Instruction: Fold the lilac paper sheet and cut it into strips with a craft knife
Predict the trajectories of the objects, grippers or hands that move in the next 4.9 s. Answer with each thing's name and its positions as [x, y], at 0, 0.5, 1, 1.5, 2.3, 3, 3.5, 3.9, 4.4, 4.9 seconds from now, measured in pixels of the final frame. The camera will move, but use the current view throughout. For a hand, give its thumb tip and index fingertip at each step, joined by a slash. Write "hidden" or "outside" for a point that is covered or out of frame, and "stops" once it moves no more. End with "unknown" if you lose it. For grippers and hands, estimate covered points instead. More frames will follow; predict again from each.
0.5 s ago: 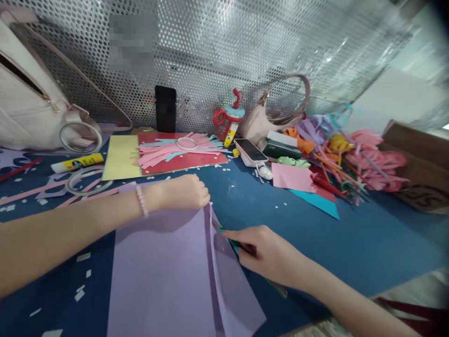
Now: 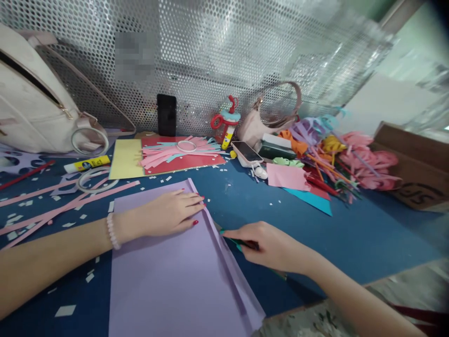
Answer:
lilac paper sheet: [172, 267] [171, 257] [170, 257] [171, 259] [171, 259] [173, 260] [173, 260] [174, 260] [173, 263] [173, 264]
green craft knife: [247, 244] [236, 232] [233, 231] [232, 226] [222, 210] [218, 205] [216, 201] [215, 204] [214, 201] [212, 197]
left hand: [196, 221]/[206, 209] [195, 238]/[206, 207] [190, 244]/[209, 216] [191, 244]/[209, 217] [190, 236]/[206, 213] [184, 215]/[197, 198] [184, 216]/[198, 197] [185, 213]/[193, 188] stops
right hand: [244, 246]/[217, 236] [235, 234]/[213, 226] [235, 234]/[212, 225] [233, 229]/[211, 220] [222, 213]/[204, 206] [218, 208]/[201, 201] [216, 205]/[201, 196] [217, 205]/[205, 199] [216, 201]/[203, 197] [214, 198]/[202, 193]

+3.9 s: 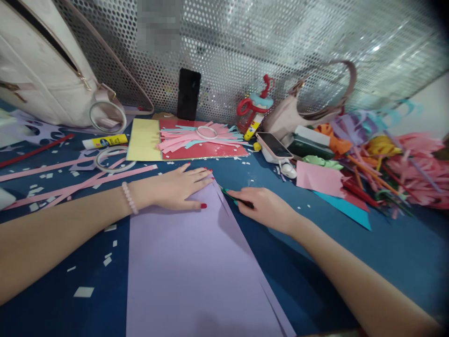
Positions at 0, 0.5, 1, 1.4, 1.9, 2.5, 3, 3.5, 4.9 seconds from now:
lilac paper sheet: [193, 257] [192, 261] [192, 261] [192, 261] [193, 257] [194, 255] [191, 237] stops
green craft knife: [241, 201] [239, 198] [237, 193] [231, 184] [235, 179] [258, 179] stops
lilac paper strip: hidden hidden hidden hidden [238, 244] [269, 250] [231, 207] [229, 174] [195, 134]
left hand: [205, 206]/[214, 180] [205, 205]/[214, 181] [205, 205]/[215, 181] [205, 205]/[213, 182] [203, 195]/[200, 190] [199, 194]/[198, 193] [198, 204]/[195, 199] [184, 162]/[181, 171] [164, 139]/[163, 143]
right hand: [240, 202]/[225, 193] [239, 198]/[224, 190] [237, 194]/[223, 186] [229, 184]/[218, 176] [233, 189]/[226, 182] [223, 214]/[226, 209] [224, 210]/[222, 207] [233, 182]/[239, 190] [225, 123]/[230, 119]

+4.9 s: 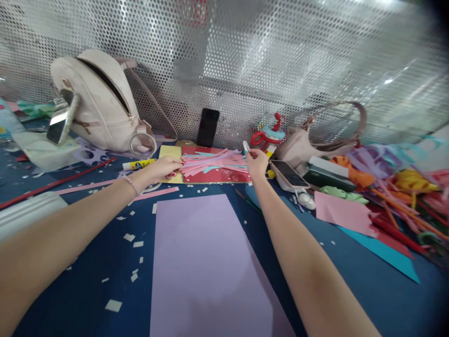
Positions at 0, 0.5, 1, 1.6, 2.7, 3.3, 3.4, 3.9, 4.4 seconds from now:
lilac paper sheet: [207, 264] [207, 264] [207, 264] [213, 266] [217, 217] [212, 216] stops
left hand: [187, 165]/[186, 168] [187, 162]/[187, 149] [190, 212]/[192, 195] [188, 212]/[188, 198] [223, 280]/[219, 252] [184, 282]/[198, 268] [179, 280]/[191, 269] [181, 286]/[179, 280] [175, 268]/[163, 279]
right hand: [241, 152]/[245, 149] [218, 159]/[216, 153] [241, 198]/[238, 193] [249, 198]/[244, 195] [283, 202]/[265, 201] [236, 266]/[216, 253] [227, 271]/[211, 257] [214, 267]/[215, 276] [203, 259]/[204, 264]

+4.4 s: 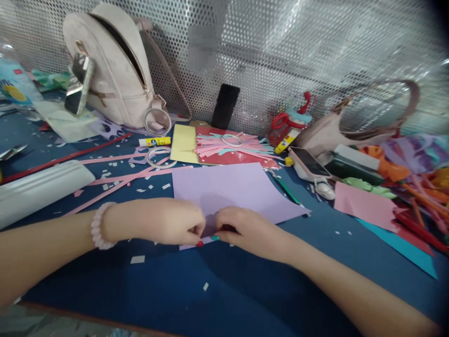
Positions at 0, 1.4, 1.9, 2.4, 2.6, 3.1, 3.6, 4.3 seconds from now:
left hand: [195, 238]/[185, 246] [184, 245]/[167, 227] [153, 251]/[159, 262] [165, 274]/[180, 255] [164, 271]/[183, 251] [162, 271]/[182, 259] [162, 269]/[184, 257] [160, 268]/[184, 254]
right hand: [220, 234]/[221, 238] [196, 239]/[201, 241] [194, 240]/[200, 241] [192, 242]/[202, 241] [193, 241]/[203, 241] [189, 246]/[203, 238] [200, 248]/[212, 231] [249, 230]/[258, 220]

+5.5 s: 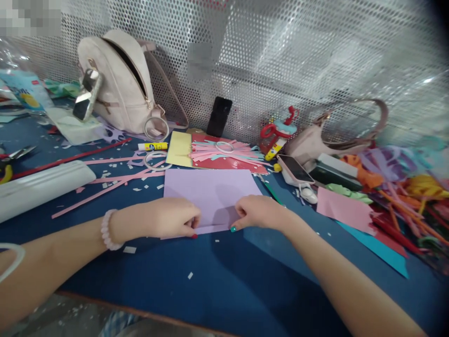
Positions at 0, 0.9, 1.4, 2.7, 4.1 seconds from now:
lilac paper sheet: [214, 198] [213, 199] [212, 201] [204, 233] [204, 232]
green craft knife: [274, 194] [274, 194] [274, 194] hidden [331, 298]
left hand: [193, 232]/[191, 233] [192, 232]/[184, 233] [191, 235]/[184, 235] [217, 285]/[238, 262] outside/[272, 310]
right hand: [232, 228]/[246, 222] [272, 223]/[286, 219] [275, 212]/[275, 217] [236, 170]/[229, 157] [339, 310]/[319, 290]

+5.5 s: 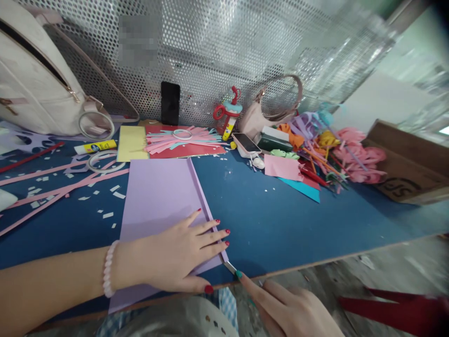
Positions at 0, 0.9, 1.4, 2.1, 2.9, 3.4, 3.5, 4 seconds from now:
green craft knife: [236, 272] [238, 269] [234, 255] [231, 235] [224, 218] [218, 204] [219, 204] [216, 199]
left hand: [213, 292]/[229, 245] [211, 304]/[231, 257] [204, 313]/[231, 257] [206, 303]/[230, 253] [197, 258]/[217, 225] [198, 253]/[218, 220] [197, 231]/[214, 199] [188, 216]/[206, 195]
right hand: [269, 299]/[237, 279] [264, 296]/[233, 271] [255, 272]/[232, 256] [244, 244]/[227, 234] [236, 224]/[221, 217] [229, 209]/[217, 205] [229, 209]/[216, 204] [226, 204]/[214, 198]

